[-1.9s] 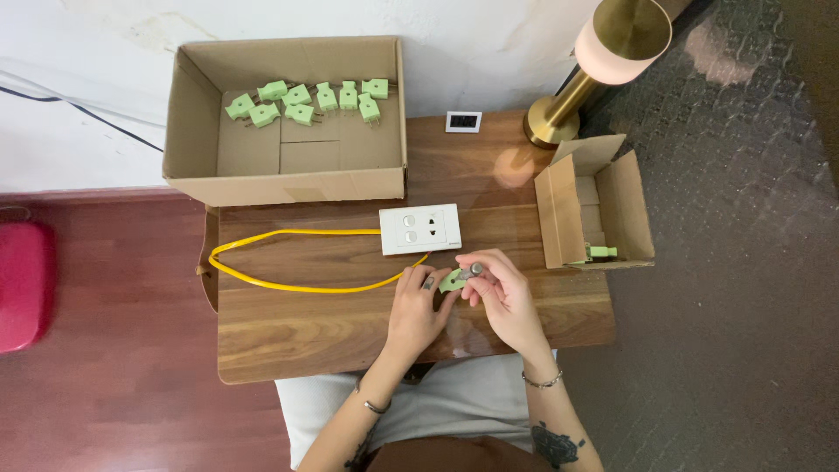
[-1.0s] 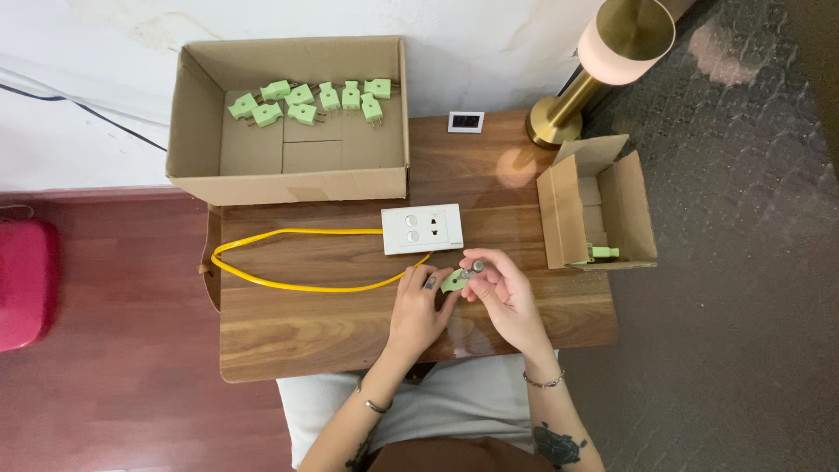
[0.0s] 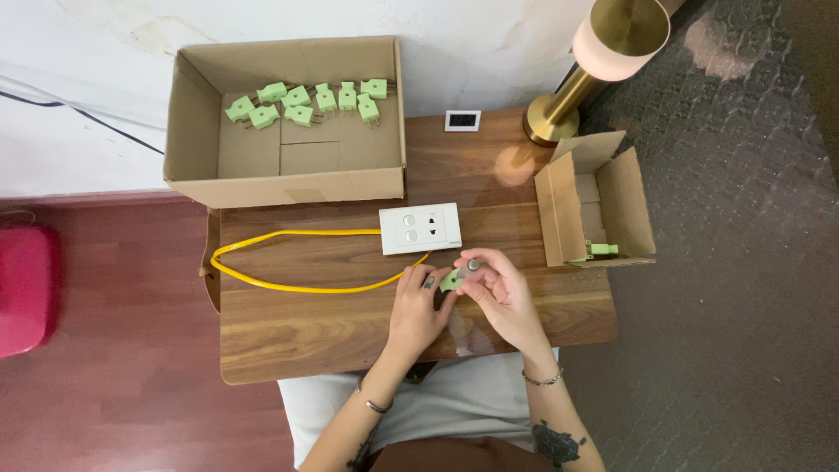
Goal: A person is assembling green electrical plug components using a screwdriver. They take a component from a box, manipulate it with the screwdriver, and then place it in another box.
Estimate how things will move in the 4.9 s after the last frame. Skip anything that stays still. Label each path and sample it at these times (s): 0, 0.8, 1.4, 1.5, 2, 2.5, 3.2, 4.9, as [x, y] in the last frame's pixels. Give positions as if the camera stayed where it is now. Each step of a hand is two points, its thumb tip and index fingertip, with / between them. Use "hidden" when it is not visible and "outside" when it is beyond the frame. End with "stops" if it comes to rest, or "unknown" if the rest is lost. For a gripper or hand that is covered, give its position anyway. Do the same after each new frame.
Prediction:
tester screwdriver: [468, 269] [468, 278] [466, 274] [466, 278] [469, 270] [472, 275] [478, 270] [504, 255]
left hand: [455, 293]/[450, 273] [456, 293]/[451, 273] [454, 294]/[450, 272] [453, 294]/[451, 272] [459, 293]/[451, 273] [459, 291]/[451, 273] [459, 292]/[450, 273] [296, 451]/[286, 458]
right hand: [463, 283]/[462, 254] [458, 282]/[464, 273] [457, 285]/[459, 253] [451, 287]/[457, 258] [471, 271]/[457, 264] [454, 282]/[467, 267] [479, 269]/[469, 255] [502, 273]/[510, 278]

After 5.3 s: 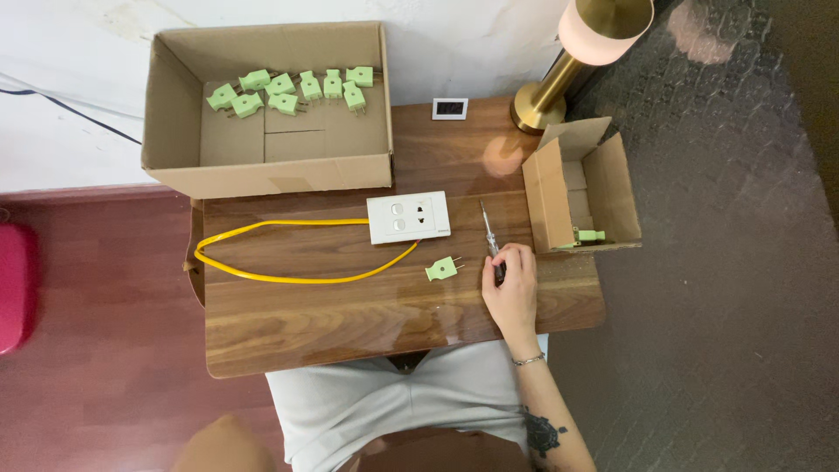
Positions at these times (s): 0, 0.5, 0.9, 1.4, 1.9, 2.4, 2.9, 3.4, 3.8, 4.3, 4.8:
green plug cover: [442, 269] [442, 269] [442, 269] [442, 269] [444, 268] [443, 268] [443, 267] [438, 285] stops
metal plug prong: [456, 260] [456, 260] [456, 260] [456, 260] [458, 259] [457, 259] [456, 257] [453, 277] hidden hidden hidden
metal plug prong: [459, 267] [459, 267] [459, 267] [459, 267] [461, 267] [460, 267] [459, 263] [454, 285] stops
left hand: outside/[251, 460] [271, 444]/[265, 450] [275, 436]/[279, 433] [413, 290]/[429, 282] [447, 277]/[440, 252] [447, 284]/[441, 257] [444, 280]/[438, 259] [438, 296]/[438, 274] [435, 295]/[435, 268] [433, 297]/[433, 274] [434, 298]/[433, 274]
right hand: [491, 260]/[498, 265] [494, 257]/[500, 265] [495, 258]/[497, 253] [468, 280]/[463, 276] [473, 264]/[465, 256] [475, 263]/[467, 255] [474, 263]/[467, 255] [471, 264]/[464, 259] [452, 283]/[450, 270] [444, 297]/[440, 274] [447, 297]/[443, 274]

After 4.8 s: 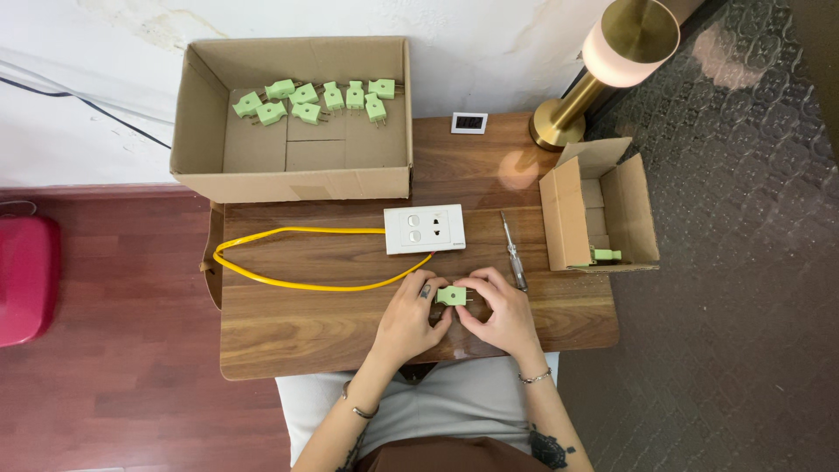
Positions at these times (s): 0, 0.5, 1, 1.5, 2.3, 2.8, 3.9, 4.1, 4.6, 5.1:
green plug cover: [452, 295] [470, 265] [465, 269] stops
right hand: [460, 309]/[457, 286] [473, 280]/[478, 258] [474, 278]/[470, 260] [472, 279]/[463, 269] [475, 275]/[463, 264] [476, 276]/[469, 266] [474, 292]/[471, 289] stops

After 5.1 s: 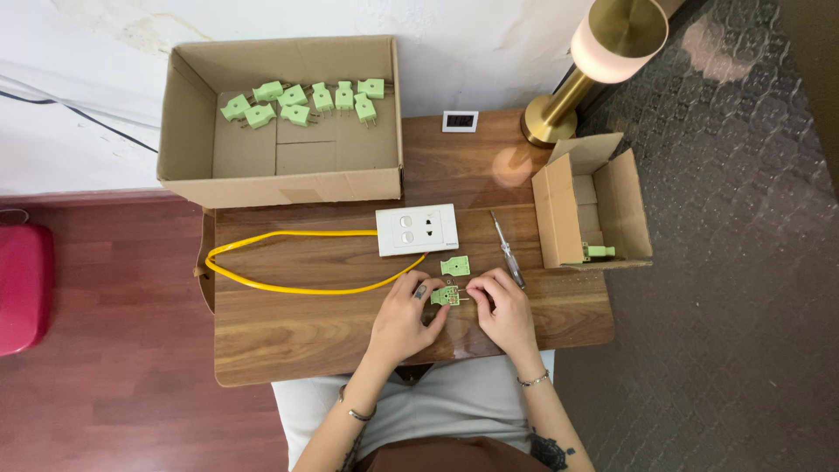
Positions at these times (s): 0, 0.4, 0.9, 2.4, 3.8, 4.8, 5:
left hand: [444, 308]/[443, 289] [445, 308]/[444, 289] [445, 308]/[443, 288] [445, 307]/[443, 287] [444, 308]/[443, 288] [414, 270]/[417, 260] [418, 265]/[418, 259]
right hand: [469, 288]/[468, 291] [479, 282]/[477, 284] [480, 280]/[479, 283] [464, 301]/[462, 300] [470, 292]/[466, 288] [451, 304]/[453, 287] [450, 305]/[453, 288]

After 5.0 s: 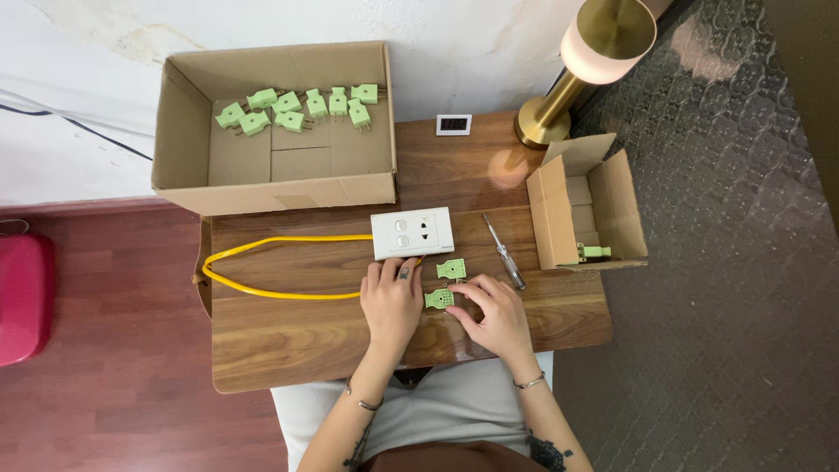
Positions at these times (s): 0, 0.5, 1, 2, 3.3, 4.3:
left hand: [413, 269]/[414, 262] [406, 288]/[408, 284] [411, 303]/[420, 304] [407, 303]/[422, 304] [418, 300]/[417, 308] [417, 298]/[414, 308]
right hand: [446, 308]/[448, 291] [447, 306]/[449, 290] [448, 308]/[449, 291] [447, 307]/[448, 291] [446, 307]/[449, 290] [467, 290]/[467, 289]

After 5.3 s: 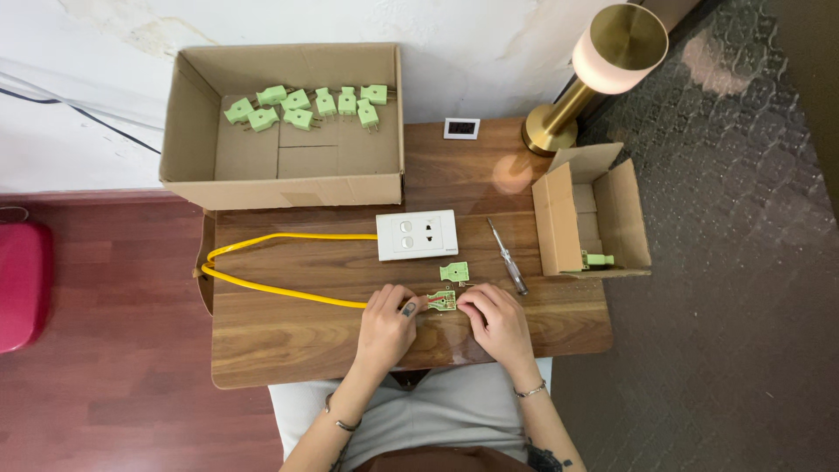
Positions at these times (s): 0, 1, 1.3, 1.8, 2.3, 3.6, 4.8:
green plug cover: [455, 271] [455, 271] [455, 271] [455, 271] [455, 271] [455, 272] [473, 276]
right hand: [460, 304]/[459, 306] [465, 300]/[460, 298] [476, 288]/[473, 285] [474, 290]/[471, 290] [464, 297]/[460, 298] [475, 287]/[465, 278] [482, 282]/[480, 271]

